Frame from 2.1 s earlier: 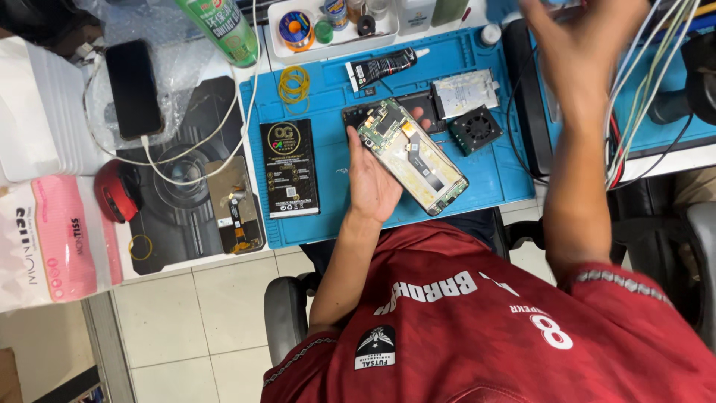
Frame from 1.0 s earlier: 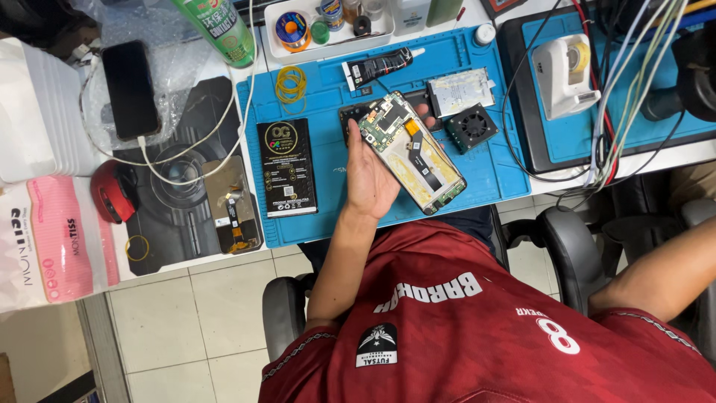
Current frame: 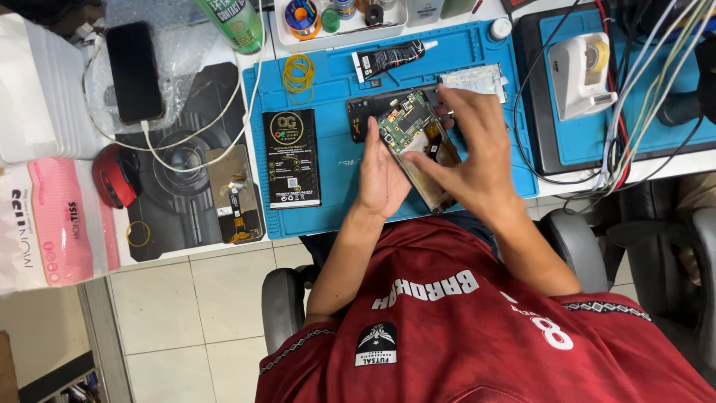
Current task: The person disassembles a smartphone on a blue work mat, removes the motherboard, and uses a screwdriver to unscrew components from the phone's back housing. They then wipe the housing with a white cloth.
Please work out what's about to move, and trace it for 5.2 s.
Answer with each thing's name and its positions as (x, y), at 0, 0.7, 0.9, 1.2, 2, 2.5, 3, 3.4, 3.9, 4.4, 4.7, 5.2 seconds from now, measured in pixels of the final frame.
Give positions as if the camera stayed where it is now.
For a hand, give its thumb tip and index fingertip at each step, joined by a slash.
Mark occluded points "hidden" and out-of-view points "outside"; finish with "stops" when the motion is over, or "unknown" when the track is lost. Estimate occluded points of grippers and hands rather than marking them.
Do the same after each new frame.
opened smartphone with exposed green motherboard: (423, 151) (419, 137) (419, 138) (418, 138) (417, 144) (416, 145) (417, 149) (418, 152) (409, 152) (404, 152) (404, 151) (412, 138)
left hand: (368, 118)/(421, 103) (363, 122)/(407, 100) (363, 123)/(407, 100) (360, 124)/(407, 101) (402, 136)/(406, 118) (402, 131)/(403, 109) (396, 125)/(405, 108) (398, 126)/(407, 115) (388, 118)/(403, 123) (389, 118)/(396, 116) (391, 115)/(398, 116) (406, 95)/(411, 96)
right hand: (413, 152)/(447, 89) (394, 141)/(442, 76) (393, 141)/(443, 76) (392, 142)/(437, 79) (410, 130)/(432, 85) (426, 116)/(432, 89) (429, 108)/(429, 92) (430, 110)/(429, 92) (426, 116)/(423, 98) (423, 122)/(416, 99) (422, 117)/(417, 94) (436, 99)/(434, 75)

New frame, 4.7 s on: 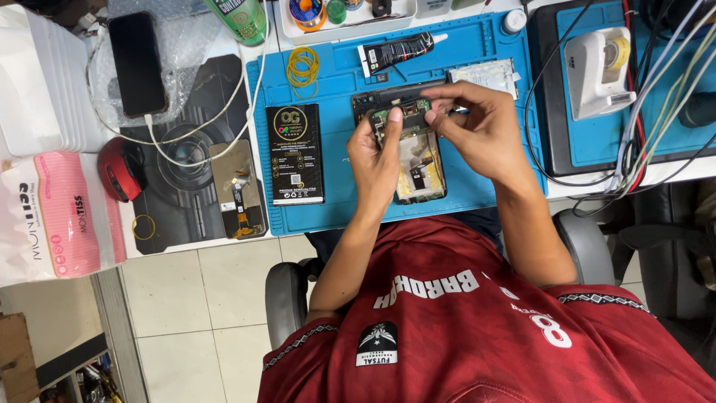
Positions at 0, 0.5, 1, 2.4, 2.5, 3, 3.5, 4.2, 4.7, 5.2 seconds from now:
opened smartphone with exposed green motherboard: (409, 150) (419, 137) (417, 139) (422, 147) (422, 146) (421, 130) (422, 125) (423, 124) (431, 121) (431, 121)
left hand: (398, 113)/(405, 114) (413, 93)/(419, 94) (413, 92)/(417, 102) (421, 96)/(427, 92) (422, 98)/(426, 93) (403, 90)/(409, 81) (399, 97)/(408, 86) (399, 98)/(385, 70) (416, 109)/(408, 77) (425, 113)/(407, 72)
right hand: (429, 116)/(425, 93) (444, 97)/(443, 73) (444, 101)/(444, 76) (450, 87)/(449, 74) (450, 85)/(448, 73) (444, 110)/(449, 74) (424, 143)/(449, 109) (439, 115)/(451, 99) (448, 101)/(454, 98) (450, 101)/(458, 96)

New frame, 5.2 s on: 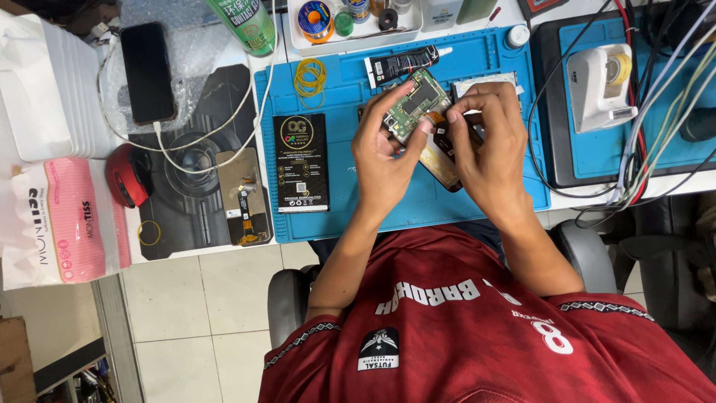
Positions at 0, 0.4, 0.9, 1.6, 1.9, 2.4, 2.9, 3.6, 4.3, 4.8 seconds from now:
opened smartphone with exposed green motherboard: (434, 131) (427, 132) (422, 138) stops
left hand: (428, 123)/(411, 83) (408, 111)/(401, 90) (410, 107)/(396, 86) (414, 110)/(394, 83) (415, 110)/(396, 85) stops
right hand: (452, 112)/(460, 108) (448, 111)/(454, 108) (441, 116)/(447, 112) (447, 116)/(447, 108) (441, 116)/(446, 107) (445, 113)/(446, 108) (440, 115)/(444, 111) (437, 115)/(441, 111) (444, 115)/(448, 111) (445, 115)/(449, 114)

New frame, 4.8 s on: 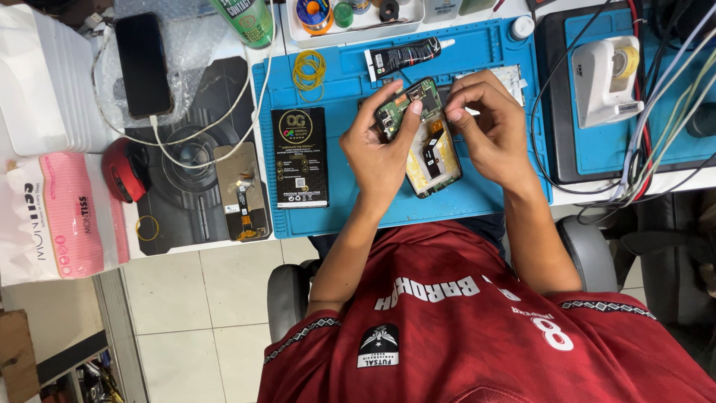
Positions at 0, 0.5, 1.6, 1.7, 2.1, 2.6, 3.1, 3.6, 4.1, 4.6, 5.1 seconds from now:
opened smartphone with exposed green motherboard: (421, 137) (424, 138) (423, 139) (423, 139) (425, 140) (423, 142) (428, 147) (428, 149) (426, 143) stops
left hand: (416, 106)/(399, 81) (423, 113)/(405, 86) (422, 114)/(402, 90) (422, 114)/(402, 90) (423, 115)/(404, 91) (423, 116)/(404, 91) (433, 123)/(416, 95) (437, 126)/(420, 93) (449, 133)/(407, 74) (448, 135)/(407, 80) (449, 136)/(408, 82)
right hand: (447, 110)/(451, 108) (447, 110)/(454, 108) (444, 120)/(453, 115) (444, 120)/(454, 116) (446, 120)/(455, 115) (449, 123)/(455, 112) (456, 129)/(457, 117) (459, 136)/(461, 124) (456, 134)/(457, 120) stops

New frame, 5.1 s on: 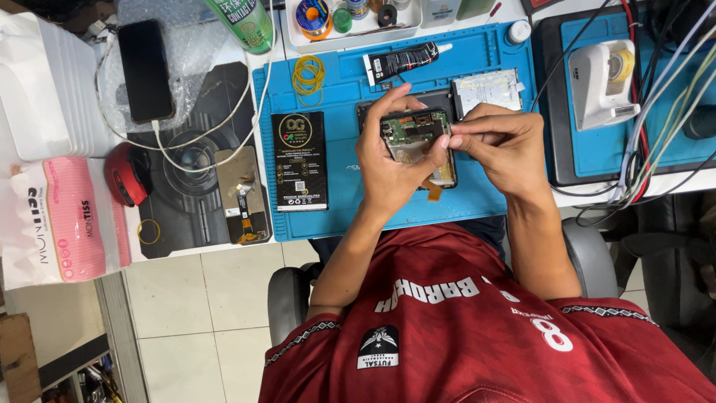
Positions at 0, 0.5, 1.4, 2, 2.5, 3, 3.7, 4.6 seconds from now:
opened smartphone with exposed green motherboard: (421, 149) (421, 149) (417, 154) (418, 159) (420, 168) (424, 171) (430, 177) (408, 150)
left hand: (447, 140)/(405, 87) (445, 142)/(403, 84) (442, 141)/(405, 106) (440, 146)/(403, 117) (445, 156)/(410, 132) (451, 163)/(415, 138) (456, 166)/(421, 148) (416, 128)/(372, 100)
right hand: (451, 141)/(453, 126) (451, 140)/(453, 126) (445, 143)/(449, 130) (448, 146)/(449, 130) (454, 156)/(453, 140) (456, 159)/(456, 143) (461, 165)/(459, 146) (447, 171)/(448, 136)

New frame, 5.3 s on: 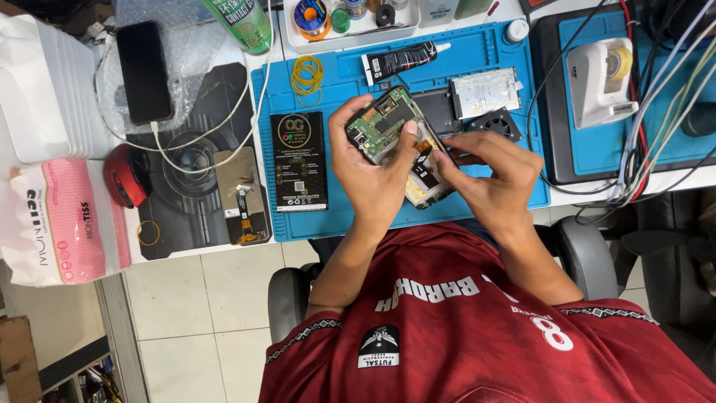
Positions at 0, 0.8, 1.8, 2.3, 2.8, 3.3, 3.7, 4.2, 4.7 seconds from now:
opened smartphone with exposed green motherboard: (404, 147) (409, 146) (410, 149) (406, 143) (408, 142) (409, 143) (410, 142) (409, 137) (413, 120)
left hand: (414, 126)/(369, 99) (415, 124)/(379, 102) (412, 120)/(375, 86) (407, 112)/(371, 81) (408, 115)/(372, 85) (409, 113)/(373, 83) (408, 111)/(374, 80) (405, 105)/(373, 78) (450, 135)/(406, 85)
right hand: (438, 152)/(450, 138) (439, 140)/(445, 136) (451, 155)/(452, 144) (447, 168)/(453, 142) (456, 153)/(461, 146) (463, 153)/(462, 148) (461, 154)/(461, 149) (453, 160)/(448, 140) (451, 151)/(454, 142)

